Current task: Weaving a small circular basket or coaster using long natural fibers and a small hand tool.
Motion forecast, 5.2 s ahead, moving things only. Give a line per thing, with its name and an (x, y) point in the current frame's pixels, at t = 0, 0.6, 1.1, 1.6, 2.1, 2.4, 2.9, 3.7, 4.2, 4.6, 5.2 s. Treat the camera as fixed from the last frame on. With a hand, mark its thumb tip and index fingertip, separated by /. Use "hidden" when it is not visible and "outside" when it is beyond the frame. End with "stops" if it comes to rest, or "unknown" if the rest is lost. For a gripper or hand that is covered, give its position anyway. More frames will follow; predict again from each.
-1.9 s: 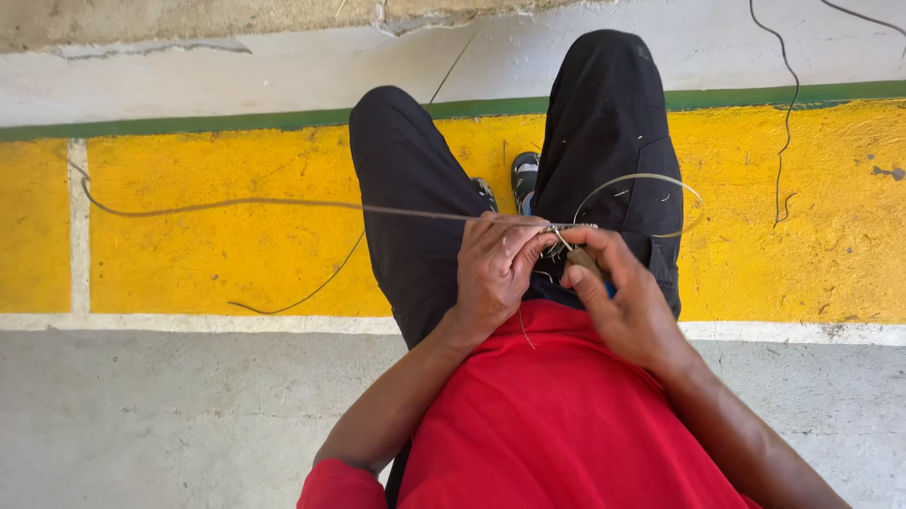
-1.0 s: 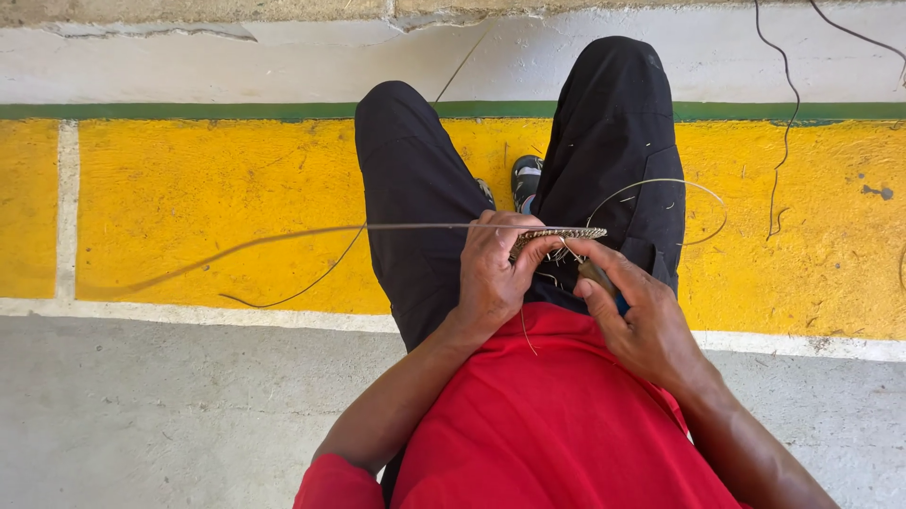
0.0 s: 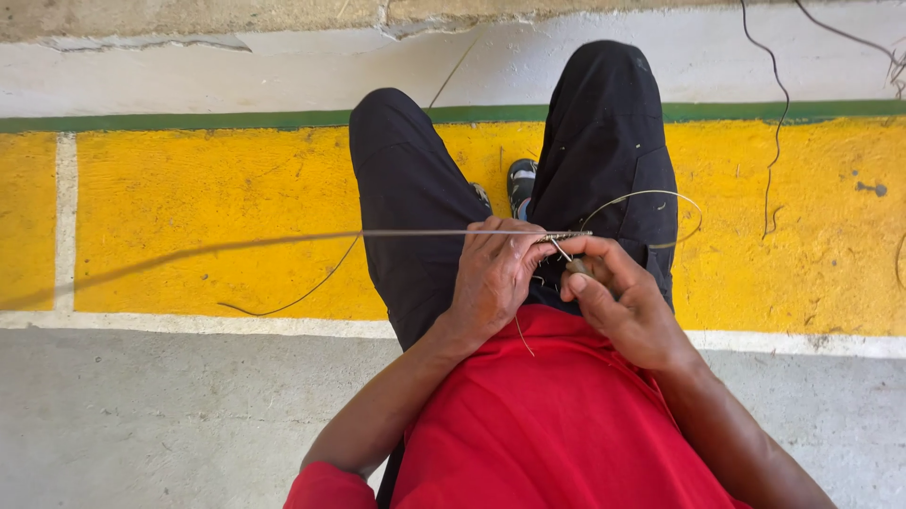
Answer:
right hand: (575, 279)/(563, 247) (578, 278)/(566, 244) (566, 278)/(562, 242) (563, 276)/(560, 242) (566, 286)/(561, 242) (578, 278)/(559, 247) (564, 289)/(561, 246) (566, 285)/(559, 238) (560, 281)/(553, 239) (555, 284)/(551, 244) (554, 280)/(544, 244)

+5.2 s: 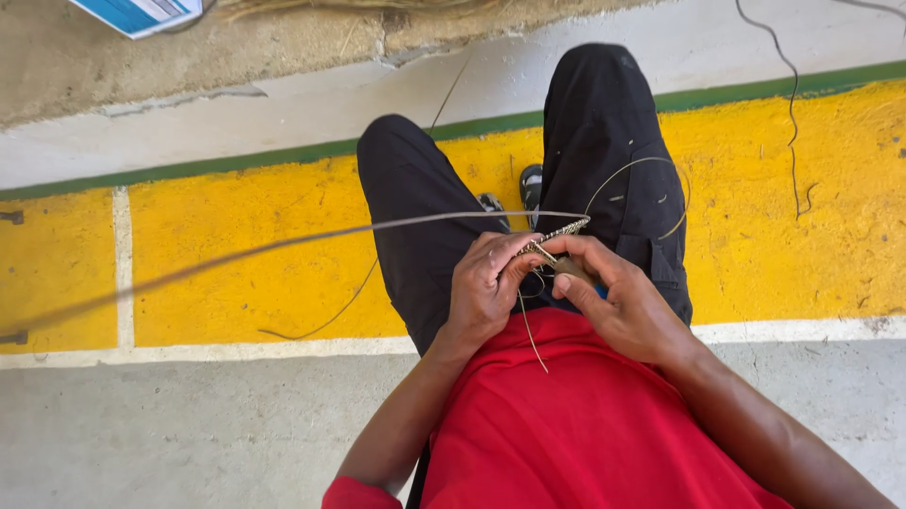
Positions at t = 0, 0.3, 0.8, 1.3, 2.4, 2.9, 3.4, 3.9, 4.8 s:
small round woven fiber coaster: (545, 238) (543, 238) (553, 248) (549, 241) (546, 238) (554, 233) (539, 225) (526, 244) (538, 278)
awl with blue and brown handle: (579, 277) (576, 282) (592, 286) (584, 284) (585, 279) (582, 279) (608, 310) (600, 316) (600, 316)
left hand: (538, 257)/(535, 232) (534, 252)/(532, 230) (544, 270)/(544, 243) (539, 255)/(538, 232) (540, 255)/(541, 227) (538, 248)/(537, 221) (497, 206)/(504, 192) (485, 245)/(493, 226) (526, 302)/(501, 286)
right hand: (559, 282)/(547, 247) (560, 289)/(544, 241) (577, 297)/(560, 250) (564, 293)/(550, 248) (565, 286)/(551, 240) (564, 289)/(549, 242) (605, 323)/(612, 293) (582, 247)/(584, 231) (568, 303)/(577, 282)

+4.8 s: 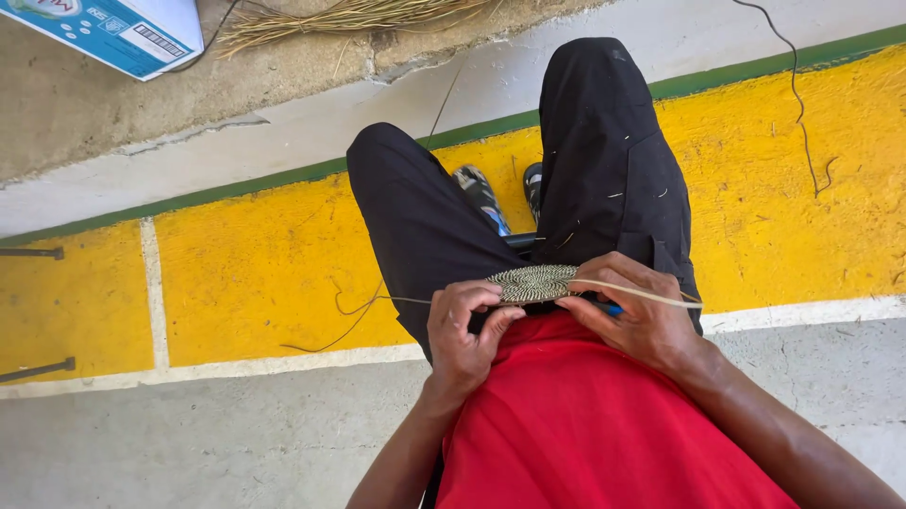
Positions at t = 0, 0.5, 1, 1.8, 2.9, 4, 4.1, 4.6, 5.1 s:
small round woven fiber coaster: (534, 284) (522, 285) (538, 274) (532, 265) (538, 273) (549, 262) (548, 258) (538, 261) (531, 262)
left hand: (523, 310)/(496, 294) (515, 297)/(492, 294) (523, 266)/(527, 249) (504, 246)/(530, 218) (509, 257)/(534, 236) (530, 239)/(534, 234) (526, 236)/(532, 228) (516, 233)/(532, 226) (509, 234)/(531, 220)
right hand: (567, 307)/(574, 286) (552, 289)/(568, 272) (544, 232)/(548, 232) (557, 267)/(563, 256) (556, 255)/(544, 241) (487, 130)/(485, 136) (493, 127)/(486, 133) (575, 319)/(556, 280) (552, 261)/(551, 250)

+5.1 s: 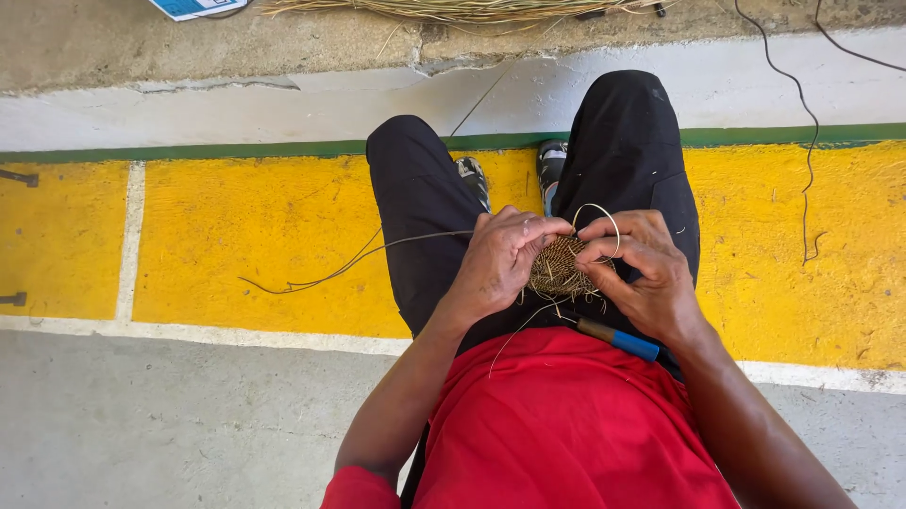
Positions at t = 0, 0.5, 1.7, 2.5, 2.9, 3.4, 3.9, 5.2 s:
small round woven fiber coaster: (561, 266) (560, 265) (569, 264) (579, 279) (563, 272) (561, 272) (557, 273) (567, 274)
left hand: (543, 234)/(567, 225) (543, 234)/(567, 225) (549, 236)/(563, 229) (560, 246)/(562, 236) (550, 241)/(562, 233) (551, 241)/(562, 233) (546, 241)/(562, 231) (550, 246)/(556, 241)
right hand: (581, 268)/(584, 257) (578, 263)/(579, 252) (585, 175)/(578, 143) (565, 137)/(574, 150) (589, 264)/(594, 247) (577, 251)/(579, 241) (573, 258)/(567, 247) (566, 204)/(551, 189)

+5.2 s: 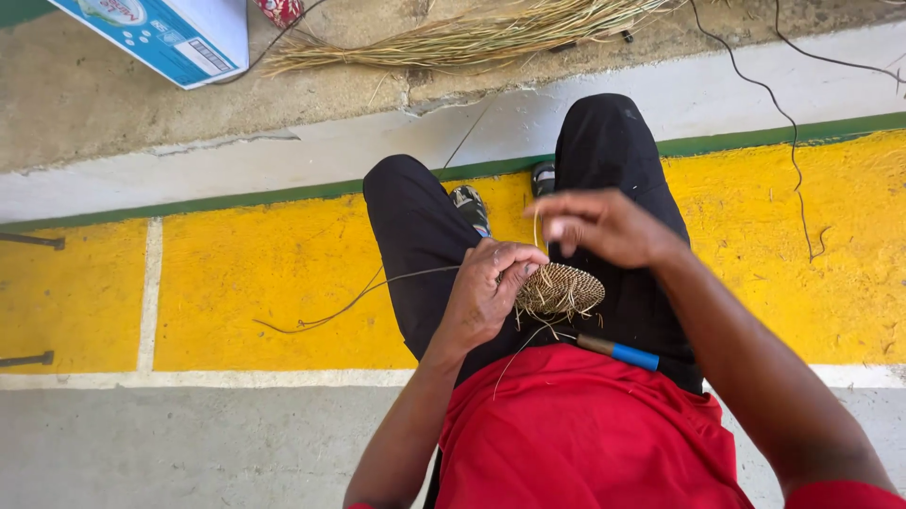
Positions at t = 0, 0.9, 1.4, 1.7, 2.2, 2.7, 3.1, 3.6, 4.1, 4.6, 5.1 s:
small round woven fiber coaster: (556, 288) (563, 284) (555, 296) (558, 293) (554, 316) (542, 321) (550, 308) (557, 299) (563, 288) stops
left hand: (537, 262)/(543, 257) (532, 252)/(533, 240) (532, 275)/(557, 259) (529, 276)/(558, 254) (539, 316)/(541, 286) (539, 343)/(497, 334) (540, 301)/(525, 292) (536, 275)/(536, 270) (550, 259)/(557, 251) stops
right hand: (551, 220)/(536, 206) (554, 160)/(550, 164) (580, 288)/(585, 270) (578, 285)/(583, 270) (573, 317)/(583, 297) (586, 342)/(590, 328) (589, 306)/(587, 296) (564, 267)/(556, 268) (578, 222)/(562, 211) (553, 200)/(586, 216) (607, 224)/(599, 217)

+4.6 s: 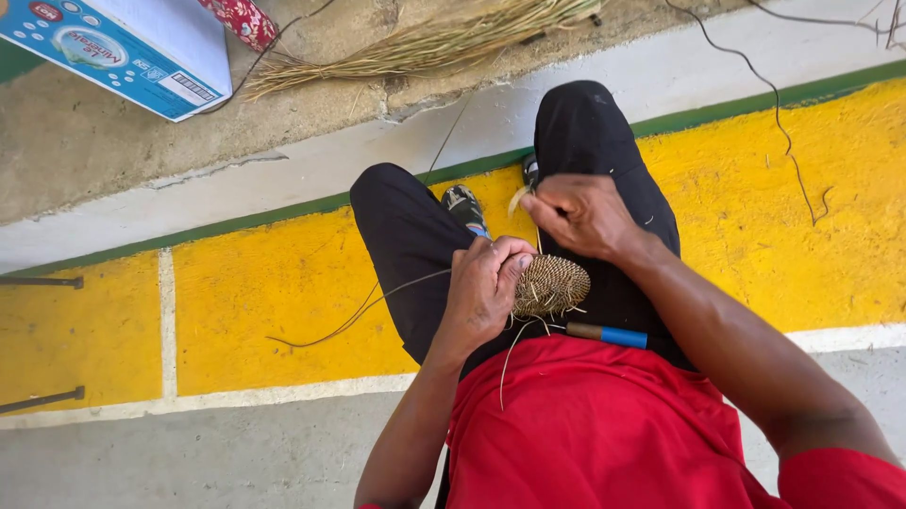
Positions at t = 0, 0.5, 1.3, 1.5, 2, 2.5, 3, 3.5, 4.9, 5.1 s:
small round woven fiber coaster: (546, 284) (541, 283) (533, 290) (529, 291) (540, 295) (540, 289) (548, 287) (536, 289) (545, 291) (544, 287)
left hand: (529, 255)/(531, 252) (522, 254)/(535, 246) (514, 261)/(533, 251) (511, 260)/(534, 249) (515, 278)/(538, 266) (519, 263)/(534, 258) stops
right hand: (529, 199)/(563, 212) (577, 219)/(570, 213) (551, 269)/(552, 257) (548, 274)/(545, 264) (541, 263)/(533, 256) (534, 239)/(523, 229) (523, 204)/(550, 216) (571, 307)/(557, 292) (536, 265)/(527, 261) (542, 170)/(539, 170)

